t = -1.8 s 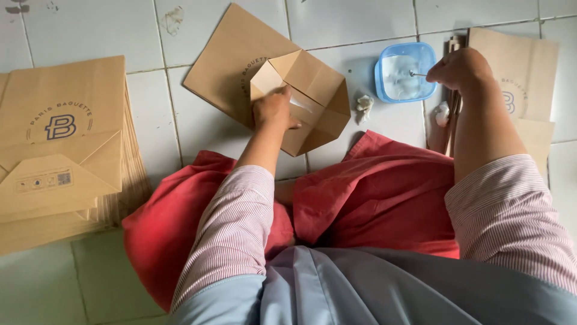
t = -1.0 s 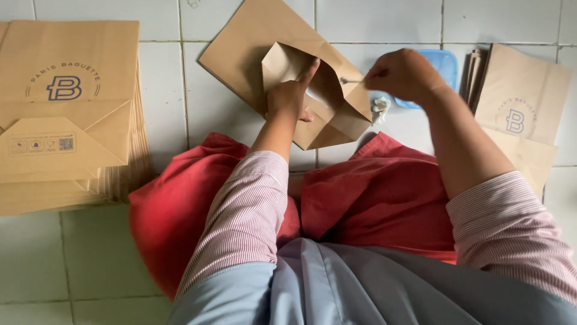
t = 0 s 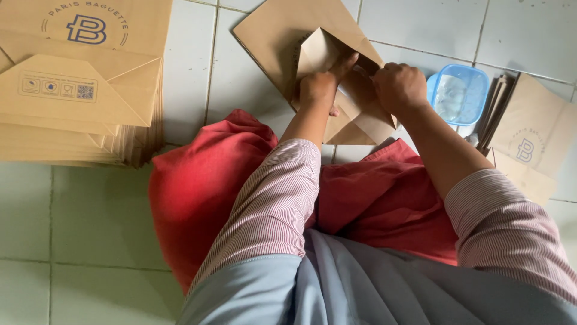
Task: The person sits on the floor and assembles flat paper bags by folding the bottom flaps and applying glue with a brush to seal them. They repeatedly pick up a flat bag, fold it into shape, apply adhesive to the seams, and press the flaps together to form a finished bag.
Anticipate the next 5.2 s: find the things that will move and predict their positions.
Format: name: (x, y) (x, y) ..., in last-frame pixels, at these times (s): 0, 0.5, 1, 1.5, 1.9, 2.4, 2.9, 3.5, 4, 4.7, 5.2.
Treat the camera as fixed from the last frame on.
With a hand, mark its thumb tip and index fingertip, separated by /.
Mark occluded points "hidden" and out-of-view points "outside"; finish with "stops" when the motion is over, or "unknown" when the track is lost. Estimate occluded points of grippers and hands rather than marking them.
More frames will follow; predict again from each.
brown paper bag with unfolded bottom flaps: (314, 67) (315, 66) (318, 66) (319, 67) (329, 64) (354, 70) (350, 65) (357, 68) (355, 64) stops
small thin glue brush: (370, 74) (365, 72) (374, 76) (369, 76) (441, 52) (470, 99) (472, 87) (460, 88) (461, 92) (356, 59) (343, 58)
left hand: (337, 116)/(353, 54) (337, 118)/(348, 53) (337, 118)/(349, 54) (337, 119)/(348, 56) (335, 116)/(347, 73) (333, 97)/(352, 80) (385, 125)/(392, 105) (352, 104)/(355, 75) (343, 106)/(339, 78) (329, 94)/(322, 67) (327, 96)/(318, 70)
right hand: (380, 80)/(383, 85) (371, 77)/(366, 73) (388, 79)/(378, 80) (377, 81)/(371, 84) (463, 55)/(456, 53) (494, 103)/(475, 95) (492, 90)/(477, 86) (471, 87)/(465, 89) (477, 94)/(466, 92) (372, 66)/(369, 55) (356, 61)/(354, 58)

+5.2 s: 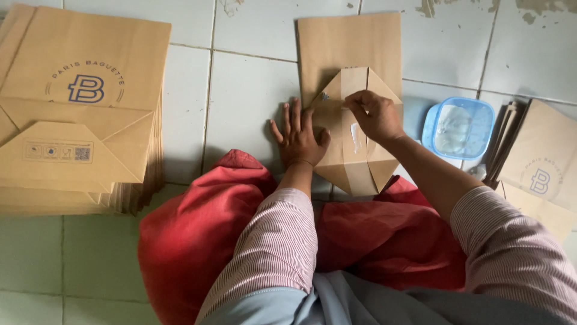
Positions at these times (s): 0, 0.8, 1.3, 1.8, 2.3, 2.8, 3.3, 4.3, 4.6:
small thin glue brush: (336, 99) (348, 82) (366, 78) (358, 78) (370, 77) (350, 80) (327, 104) (342, 95) (325, 112)
left hand: (323, 133)/(311, 110) (323, 134)/(309, 111) (323, 135)/(308, 112) (323, 135)/(307, 111) (324, 135)/(308, 110) (326, 135)/(307, 111) (329, 131)/(298, 102) stops
right hand: (350, 102)/(348, 99) (360, 90)/(359, 85) (377, 88)/(376, 84) (369, 88)/(367, 83) (384, 87)/(382, 86) (361, 90)/(360, 87) (337, 112)/(338, 113) (353, 105)/(352, 105) (338, 119)/(342, 125)

